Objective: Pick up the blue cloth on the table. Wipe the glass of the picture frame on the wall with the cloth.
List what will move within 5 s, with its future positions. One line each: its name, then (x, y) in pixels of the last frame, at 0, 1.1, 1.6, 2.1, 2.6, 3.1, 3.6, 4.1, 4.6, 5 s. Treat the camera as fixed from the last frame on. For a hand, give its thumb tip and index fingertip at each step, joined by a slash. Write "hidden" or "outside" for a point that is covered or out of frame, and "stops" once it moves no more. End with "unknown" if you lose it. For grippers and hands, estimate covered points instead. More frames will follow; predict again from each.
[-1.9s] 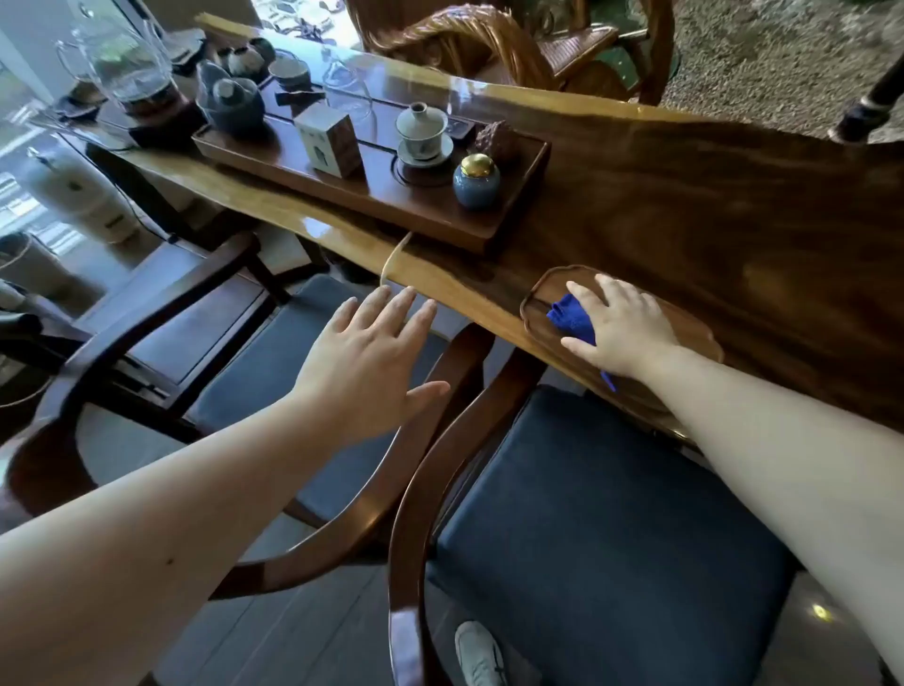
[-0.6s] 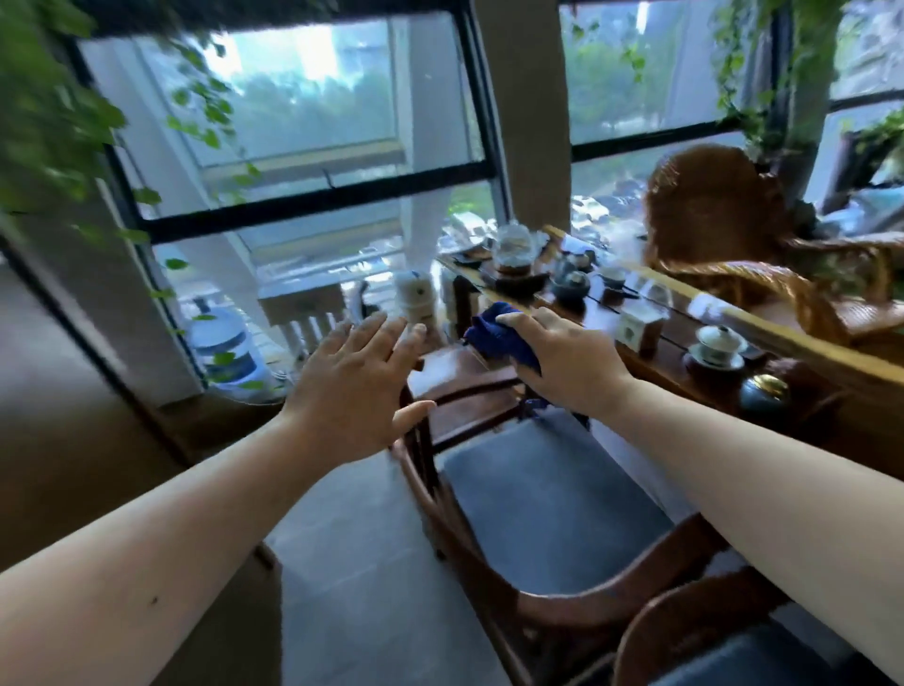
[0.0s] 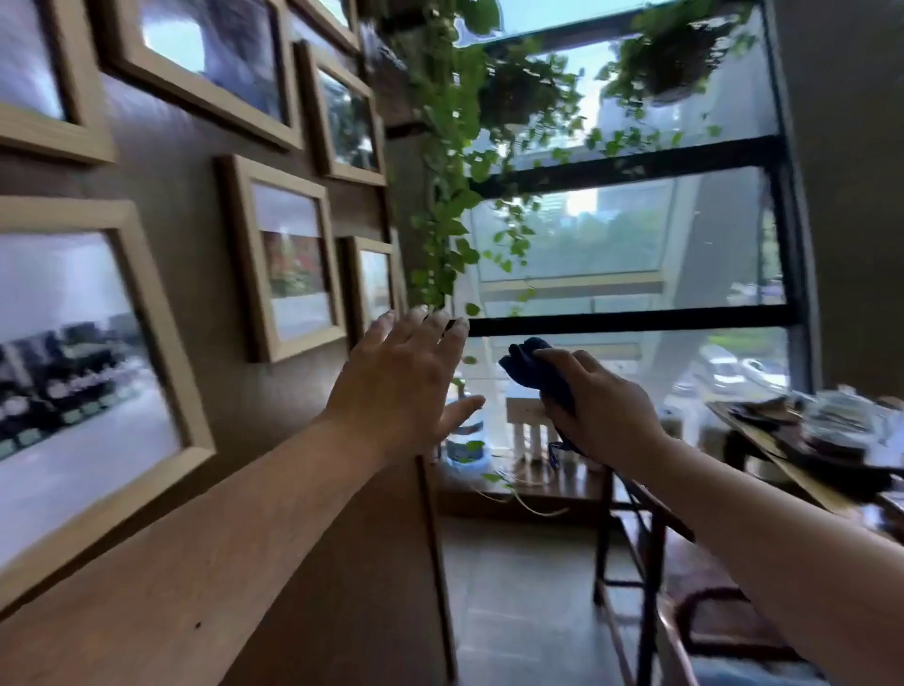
blue cloth: (534, 369) (277, 211) (304, 229) (314, 258) (322, 300) (321, 325) (335, 300) (270, 70) outside (269, 50)
left hand: (480, 398)/(452, 325) (281, 265)/(251, 162) (278, 267)/(253, 160) (276, 268)/(249, 160) (276, 268)/(250, 160) (274, 269)/(251, 161) (280, 266)/(256, 163) (243, 85)/outside (191, 77)/outside (192, 77)/outside
right hand: (545, 396)/(541, 351) (274, 229)/(276, 191) (302, 248)/(298, 211) (315, 271)/(308, 239) (327, 318)/(314, 291) (330, 340)/(306, 314) (343, 313)/(329, 290) (276, 93)/(267, 42) outside (279, 51)/(280, 17)

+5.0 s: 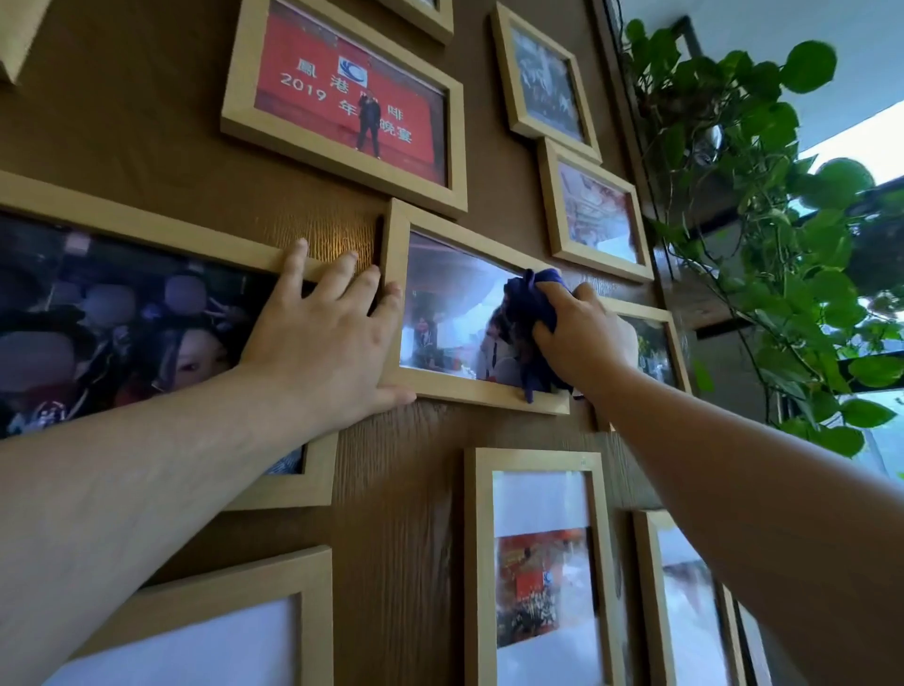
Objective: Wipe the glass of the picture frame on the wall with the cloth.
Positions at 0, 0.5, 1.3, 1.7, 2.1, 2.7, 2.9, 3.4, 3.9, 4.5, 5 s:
blue cloth: (531, 320) (497, 343) (485, 372) (546, 381) (450, 331) outside outside (251, 342) (95, 363) outside (224, 452)
left hand: (426, 387)/(402, 267) (427, 388)/(398, 268) (426, 389)/(399, 271) (424, 389)/(397, 268) (333, 381)/(311, 218) outside outside outside outside outside outside
right hand: (540, 319)/(544, 287) (505, 362)/(498, 313) (488, 376)/(470, 347) (546, 392)/(539, 363) (454, 353)/(451, 298) outside outside (246, 343)/(269, 278) (107, 393)/(97, 303) outside (216, 476)/(231, 421)

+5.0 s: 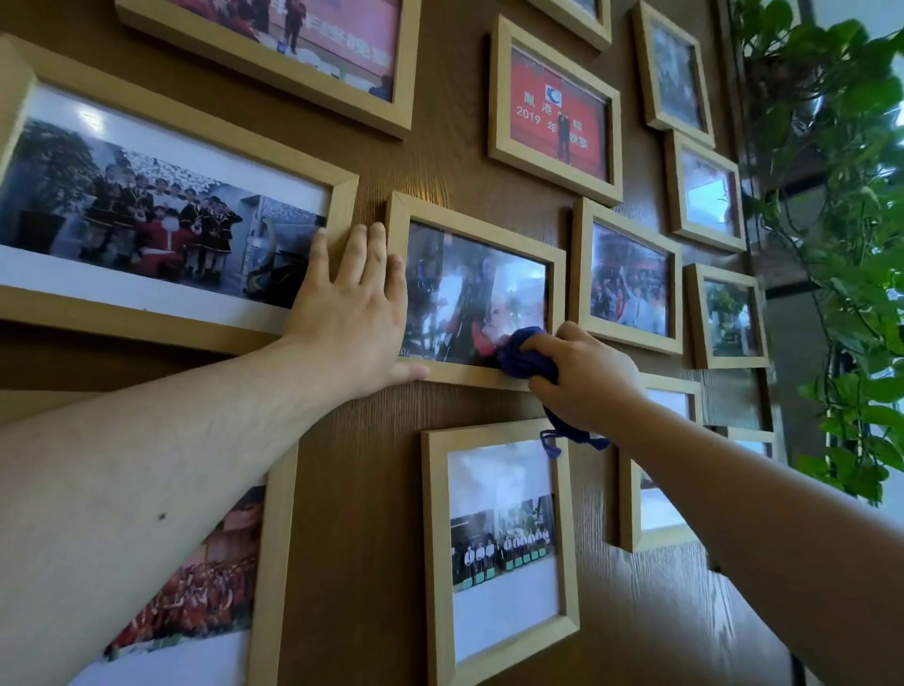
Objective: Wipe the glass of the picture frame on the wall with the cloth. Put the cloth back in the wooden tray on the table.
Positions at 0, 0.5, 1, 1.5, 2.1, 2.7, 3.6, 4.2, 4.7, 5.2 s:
blue cloth: (525, 358) (565, 472) (486, 496) (518, 506) (530, 563) (501, 651) (557, 600) (769, 598) outside hidden
left hand: (437, 360)/(395, 241) (475, 529)/(464, 398) (460, 536)/(475, 428) (459, 541)/(472, 427) (460, 542)/(471, 427) (461, 543)/(469, 428) (483, 550)/(493, 443) (730, 658)/(706, 549) outside unknown
right hand: (528, 369)/(522, 342) (559, 487)/(565, 442) (478, 537)/(482, 474) (510, 548)/(509, 486) (533, 599)/(524, 549) (506, 672)/(488, 625) (563, 631)/(550, 578) (804, 654)/(765, 584) outside unknown

